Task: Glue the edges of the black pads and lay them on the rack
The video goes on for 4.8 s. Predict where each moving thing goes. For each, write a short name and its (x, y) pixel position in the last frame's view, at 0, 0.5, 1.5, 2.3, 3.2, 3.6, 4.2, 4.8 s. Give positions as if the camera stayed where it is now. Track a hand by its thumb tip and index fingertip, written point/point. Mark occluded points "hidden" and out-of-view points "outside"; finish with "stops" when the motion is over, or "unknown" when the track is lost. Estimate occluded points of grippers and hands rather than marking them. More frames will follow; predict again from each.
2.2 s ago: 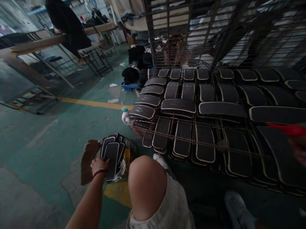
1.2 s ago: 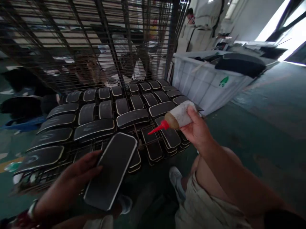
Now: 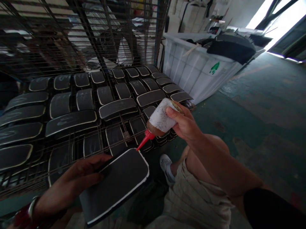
glue bottle with red nozzle: (161, 119) (162, 121) (164, 115) (155, 133) (162, 124) (164, 123) (165, 122) (158, 124)
black pad with white edging: (115, 186) (110, 179) (118, 169) (113, 163) (105, 149) (107, 146) (108, 147) (103, 132)
left hand: (108, 175)/(115, 162) (100, 169)/(104, 157) (113, 165)/(109, 152) (105, 156)/(104, 145) (87, 155)/(92, 141) (96, 156)/(93, 143) (94, 158)/(93, 144) (109, 140)/(102, 136)
right hand: (165, 108)/(164, 107) (165, 108)/(164, 110) (170, 104)/(170, 110) (159, 122)/(158, 119) (168, 115)/(166, 110) (171, 116)/(169, 109) (173, 118)/(172, 106) (167, 112)/(155, 118)

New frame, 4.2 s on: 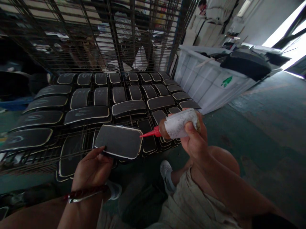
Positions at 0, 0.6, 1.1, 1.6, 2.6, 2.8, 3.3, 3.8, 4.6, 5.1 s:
glue bottle with red nozzle: (178, 125) (168, 127) (148, 142) (151, 153) (173, 121) (175, 120) (175, 119) (170, 127) (162, 140) (164, 144)
black pad with white edging: (119, 141) (117, 128) (134, 130) (128, 154) (121, 169) (121, 168) (121, 168) (121, 167) (120, 162) (117, 154)
left hand: (106, 149)/(106, 136) (120, 135)/(115, 131) (138, 138)/(138, 138) (110, 155)/(114, 155) (115, 176)/(119, 161) (117, 175)/(120, 161) (118, 175)/(122, 160) (118, 170)/(122, 157) (121, 160)/(119, 151) (112, 153)/(113, 146)
right hand: (186, 122)/(185, 112) (178, 116)/(165, 121) (161, 128)/(149, 134) (153, 133)/(148, 139) (182, 111)/(178, 112) (183, 111)/(178, 110) (182, 111)/(180, 112) (175, 117)/(174, 118) (167, 132)/(165, 126) (171, 140)/(166, 126)

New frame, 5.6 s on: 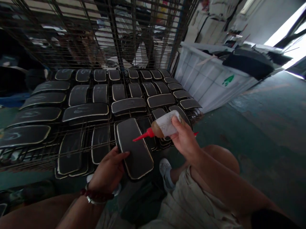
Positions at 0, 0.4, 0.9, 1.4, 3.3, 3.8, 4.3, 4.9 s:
glue bottle with red nozzle: (165, 125) (163, 130) (183, 116) (198, 105) hidden hidden hidden (172, 116)
black pad with white edging: (134, 148) (143, 154) (138, 157) (121, 137) (146, 131) stops
black pad with white edging: hidden hidden hidden hidden outside outside (30, 225) (117, 174)
left hand: (132, 152)/(132, 142) (142, 159)/(140, 147) (136, 162)/(135, 150) (117, 146)/(112, 140) outside outside unknown
right hand: (172, 117)/(168, 119) (166, 128)/(168, 118) unknown

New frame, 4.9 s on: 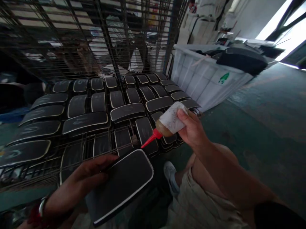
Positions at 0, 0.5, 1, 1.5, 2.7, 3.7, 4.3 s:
glue bottle with red nozzle: (171, 121) (168, 125) (167, 127) (168, 129) (169, 122) (165, 132) (158, 148)
black pad with white edging: (120, 186) (118, 193) (117, 190) (114, 183) (117, 177) (121, 173) (115, 166)
left hand: (112, 173)/(119, 160) (110, 181)/(117, 166) (108, 179)/(115, 165) (102, 173)/(107, 161) (107, 173)/(104, 160) (116, 168)/(111, 154) (104, 161)/(104, 150)
right hand: (177, 109)/(175, 111) (173, 114)/(172, 114) (172, 116)/(171, 116) (173, 116)/(172, 117) (176, 111)/(174, 115) (169, 121)/(168, 121) (163, 142)/(160, 127)

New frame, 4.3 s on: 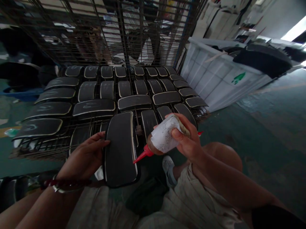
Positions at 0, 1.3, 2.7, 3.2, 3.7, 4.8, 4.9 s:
glue bottle with red nozzle: (165, 136) (167, 127) (146, 139) (148, 134) hidden (179, 115) (179, 116)
black pad with white edging: (120, 149) hidden hidden (128, 125) (122, 162) (127, 161) (125, 160)
right hand: (171, 129)/(168, 117) (177, 119)/(172, 111) (149, 128)/(147, 130) (149, 126)/(149, 124) unknown

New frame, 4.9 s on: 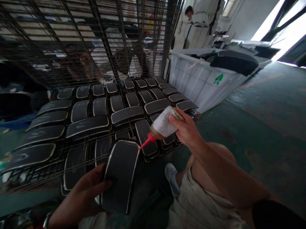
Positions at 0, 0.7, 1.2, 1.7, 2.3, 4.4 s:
glue bottle with red nozzle: (164, 124) (163, 126) (158, 134) (157, 141) (157, 152) (171, 114)
black pad with white edging: (120, 176) (122, 177) (120, 178) (118, 173) (114, 165) hidden
left hand: (119, 178)/(121, 167) (120, 174)/(122, 163) (120, 170)/(121, 159) (116, 165)/(114, 156) (106, 159)/(110, 150) unknown
right hand: (167, 115)/(167, 112) (166, 116)/(165, 116) (160, 124)/(160, 121) (161, 135)/(158, 123) (165, 154)/(158, 130) (177, 104)/(172, 109)

